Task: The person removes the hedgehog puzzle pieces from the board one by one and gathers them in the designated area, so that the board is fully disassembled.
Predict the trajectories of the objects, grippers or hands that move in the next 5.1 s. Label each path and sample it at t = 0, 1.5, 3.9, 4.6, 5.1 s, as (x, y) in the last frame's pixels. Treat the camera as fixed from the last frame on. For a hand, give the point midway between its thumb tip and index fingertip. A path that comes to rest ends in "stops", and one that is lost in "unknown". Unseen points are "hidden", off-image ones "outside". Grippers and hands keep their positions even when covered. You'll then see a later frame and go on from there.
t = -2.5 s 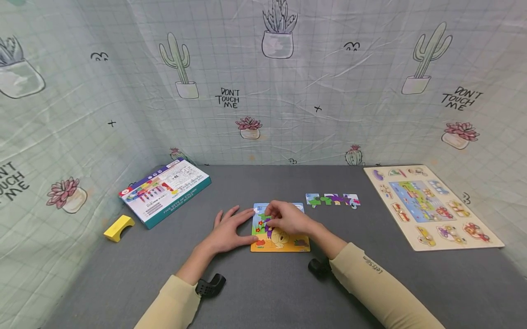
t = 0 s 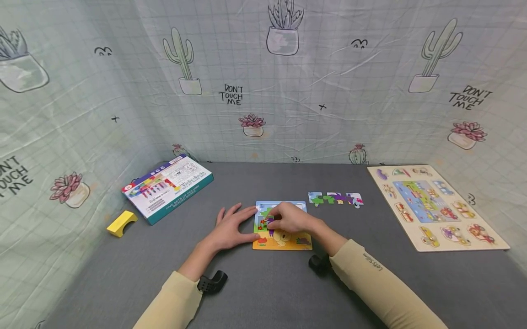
jigsaw piece with red flowers and purple spikes: (265, 221) (311, 211) (320, 216) stops
right hand: (266, 227) (308, 208) (320, 215) stops

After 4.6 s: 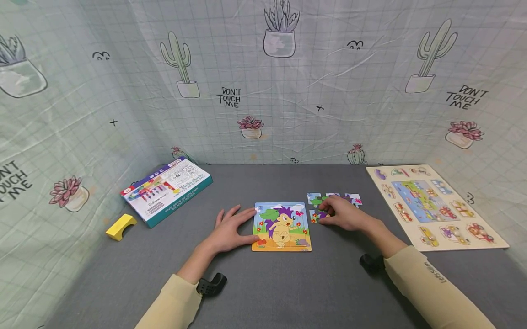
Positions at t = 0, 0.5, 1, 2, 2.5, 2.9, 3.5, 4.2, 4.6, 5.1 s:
jigsaw piece with tan hedgehog face and body: (282, 225) (282, 225) (282, 225) (281, 225) (281, 224) (281, 224) (282, 223) (281, 222) (282, 220) (293, 218)
right hand: (319, 217) (319, 216) (310, 211) (277, 225) (278, 225) (277, 225) (277, 223) (277, 218) (277, 214) (290, 208)

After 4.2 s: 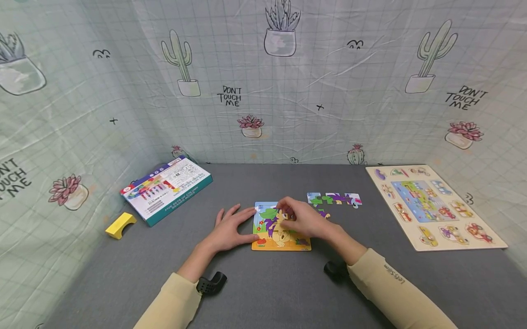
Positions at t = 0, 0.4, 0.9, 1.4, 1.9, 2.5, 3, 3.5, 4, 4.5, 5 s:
jigsaw piece with tan hedgehog face and body: (281, 221) (282, 219) (293, 217) (315, 214) (329, 215) (342, 216) (341, 218) (340, 217) stops
right hand: (277, 217) (277, 214) (290, 207) (312, 204) (327, 205) (339, 207) (338, 208) (335, 215) (333, 216) (334, 215) (323, 212)

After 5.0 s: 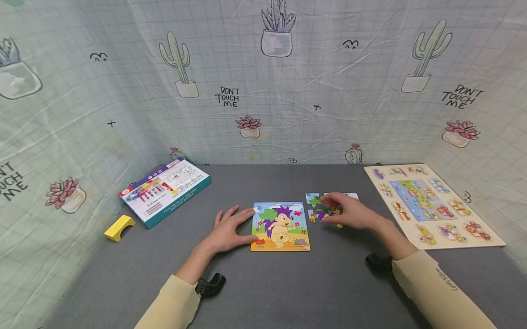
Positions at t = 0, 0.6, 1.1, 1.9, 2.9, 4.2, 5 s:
jigsaw piece with hedgehog paw and blue sky: (296, 225) (296, 225) (296, 225) (296, 224) (296, 222) (342, 214) (357, 216)
right hand: (321, 212) (297, 218) (291, 223) (289, 225) (291, 222) (336, 210) (353, 213)

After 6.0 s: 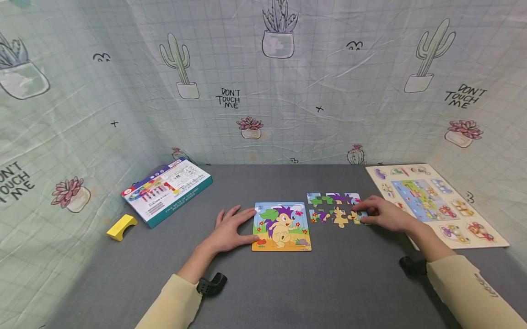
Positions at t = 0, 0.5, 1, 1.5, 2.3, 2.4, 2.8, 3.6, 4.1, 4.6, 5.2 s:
right hand: (355, 216) (356, 215) (340, 203) (310, 199) (266, 218) (265, 222) (265, 230) (262, 237) (262, 237) (261, 236) (261, 231)

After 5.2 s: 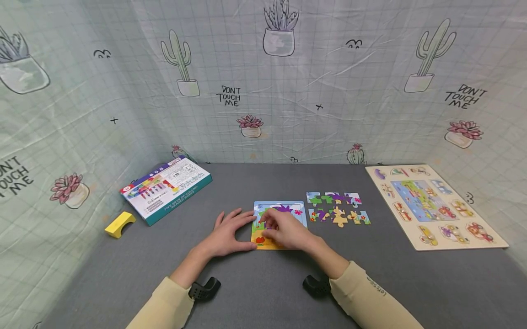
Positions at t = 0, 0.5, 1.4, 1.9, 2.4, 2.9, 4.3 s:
orange corner jigsaw piece with red apples: (262, 237) (262, 235) (297, 226) (315, 226) (322, 234) stops
right hand: (260, 230) (261, 227) (297, 217) (313, 218) (320, 226) (318, 230) (310, 229)

